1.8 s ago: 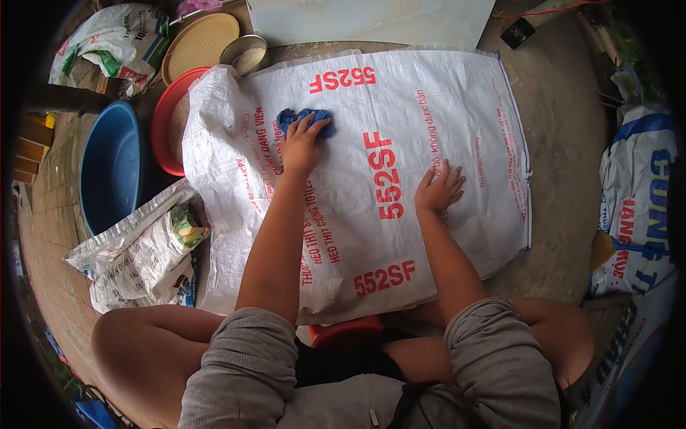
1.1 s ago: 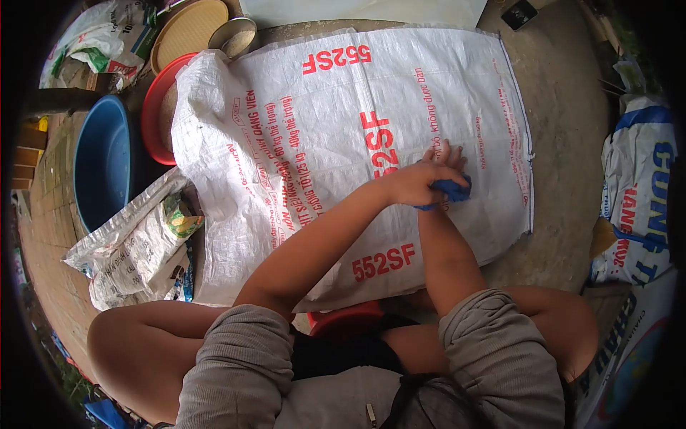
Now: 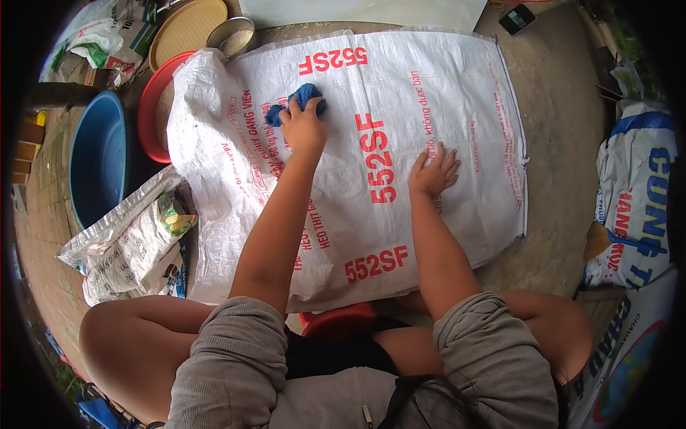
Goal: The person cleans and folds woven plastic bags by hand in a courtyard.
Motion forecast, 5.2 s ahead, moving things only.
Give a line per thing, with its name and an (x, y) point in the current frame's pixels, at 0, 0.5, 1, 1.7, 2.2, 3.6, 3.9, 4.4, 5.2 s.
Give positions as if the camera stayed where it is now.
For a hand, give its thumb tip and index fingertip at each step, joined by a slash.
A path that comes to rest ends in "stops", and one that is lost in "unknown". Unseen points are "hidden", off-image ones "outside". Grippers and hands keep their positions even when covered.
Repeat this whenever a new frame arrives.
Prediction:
blue cleaning cloth: (298, 101) (389, 143) (287, 88) (287, 96) (389, 138) (321, 113) (385, 114) (337, 116) (460, 118)
left hand: (315, 120)/(320, 97) (389, 177)/(407, 158) (299, 110)/(306, 85) (302, 120)/(312, 103) (395, 177)/(411, 163) (322, 109)/(309, 93) (392, 107)/(386, 85) (325, 146)/(306, 133) unknown

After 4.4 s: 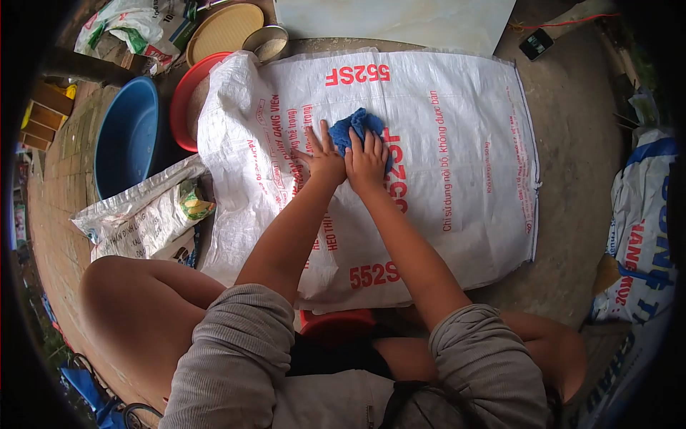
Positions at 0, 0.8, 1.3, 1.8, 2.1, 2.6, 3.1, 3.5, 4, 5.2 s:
blue cleaning cloth: (357, 127) (475, 138) (352, 122) (472, 136) (336, 126) (480, 147) (377, 125) (480, 150) (411, 140) (481, 140)
right hand: (348, 149)/(354, 130) (464, 148)/(473, 135) (353, 148)/(347, 136) (450, 142)/(463, 130) (340, 148)/(334, 134) (470, 154)/(477, 144) (382, 145)/(377, 134) (470, 149)/(476, 141) (418, 154)/(415, 144) (452, 152)/(464, 139)

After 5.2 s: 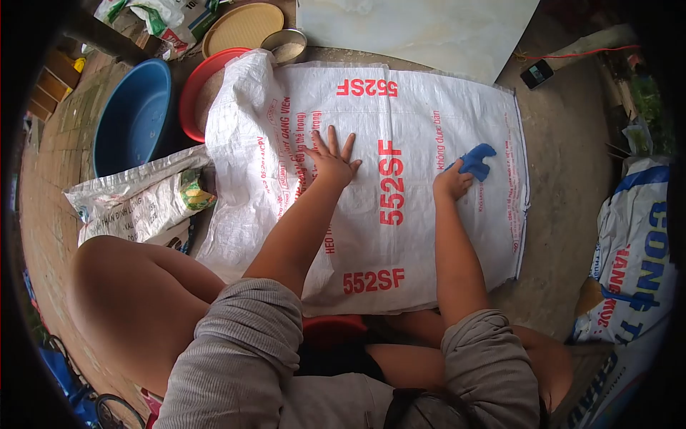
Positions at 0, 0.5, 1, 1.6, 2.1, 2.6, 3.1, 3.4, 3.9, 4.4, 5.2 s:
white woven sack with red 552SF print: (367, 186) (367, 186) (353, 187) (333, 164) (333, 164) (333, 164) (333, 164) (333, 164) (333, 164) (347, 190) (360, 176)
blue cleaning cloth: (477, 161) (362, 169) (317, 112) (348, 138) (353, 127) (355, 145) (307, 79) (327, 84) (362, 121) (257, 86) (149, 150)
left hand: (359, 160)/(351, 135) (379, 123)/(376, 108) (329, 106)/(306, 91) (335, 157)/(344, 135) (350, 153)/(355, 125) (383, 170)/(386, 150) (308, 98)/(321, 85) (335, 106)/(340, 84) (358, 148)/(377, 132) (249, 84)/(257, 59) unknown
right hand: (449, 171)/(461, 159) (366, 164)/(354, 148) (372, 142)/(392, 129) (370, 172)/(383, 153) (370, 171)/(382, 153) (370, 175)/(384, 156) (371, 172)/(383, 152) (370, 173)/(381, 153) (370, 171)/(382, 152) (367, 172)/(382, 152) (344, 210)/(368, 185)

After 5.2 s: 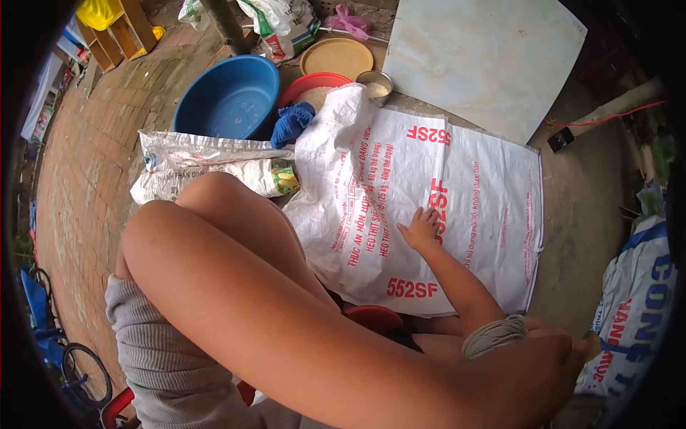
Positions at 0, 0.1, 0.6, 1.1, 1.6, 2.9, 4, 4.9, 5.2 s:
white woven sack with red 552SF print: (407, 206) (407, 206) (407, 206) (472, 147) (469, 93) (451, 102) (453, 116) (465, 160) (461, 150)
left hand: (585, 347)/(556, 374) (581, 341)/(547, 372) (550, 371)/(565, 295) (491, 270)/(522, 161) (492, 71)/(489, 41) outside (506, 16)/(500, 43) (592, 138)/(575, 97) (484, 72)/(432, 69)
right hand: (400, 224)/(420, 209) (384, 216)/(401, 217) (366, 236)/(372, 228) (504, 100)/(500, 113) (495, 118)/(516, 83) (560, 161)/(558, 158) (562, 76)/(529, 67) (566, 141)/(554, 121) (569, 150)/(560, 140)

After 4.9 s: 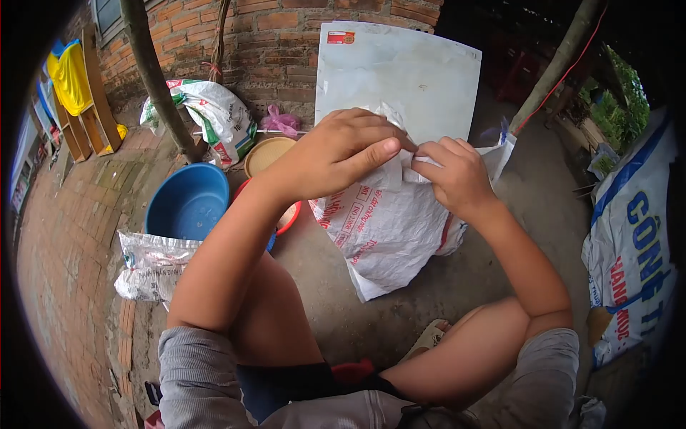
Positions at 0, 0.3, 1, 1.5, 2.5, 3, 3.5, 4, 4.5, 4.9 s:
white woven sack with red 552SF print: (391, 220) (385, 214) (399, 215) (383, 198) (399, 221) (406, 229) (382, 226) (393, 210) (419, 205) (402, 197)
left hand: (401, 171)/(405, 144) (344, 156)/(322, 163) (315, 163)/(309, 163) (275, 127)/(282, 129) (302, 191)/(307, 190) (342, 134)/(345, 140) (369, 132)/(366, 147) (366, 165)/(358, 140) (350, 173)/(359, 133) (324, 157)/(314, 144)
right hand: (433, 174)/(413, 165) (438, 179)/(423, 176) (455, 171)/(446, 160) (476, 162)/(471, 148) (494, 213)/(482, 210) (491, 212)/(489, 211) (369, 156)/(376, 165) (423, 122)/(416, 128) (451, 105)/(436, 104) (492, 105)/(486, 101)

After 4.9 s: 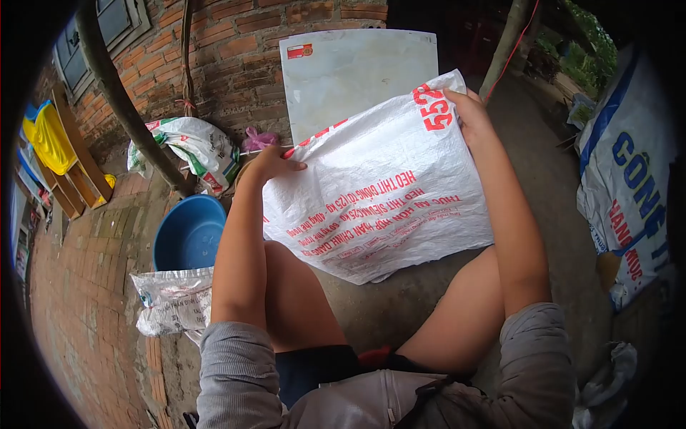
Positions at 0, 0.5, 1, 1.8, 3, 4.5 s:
white woven sack with red 552SF print: (381, 188) (373, 206) (366, 189) (399, 129) (385, 227) (369, 228)
left hand: (306, 167)/(294, 157) (377, 156)/(365, 111) (331, 119)/(329, 109) (313, 125)/(311, 110) (322, 217)/(302, 205) (364, 267)/(352, 250)
right hand: (444, 87)/(438, 84) (371, 134)/(366, 115) (427, 157)/(429, 146) (498, 86)/(493, 64) (449, 211)/(444, 205) (385, 268)/(388, 249)

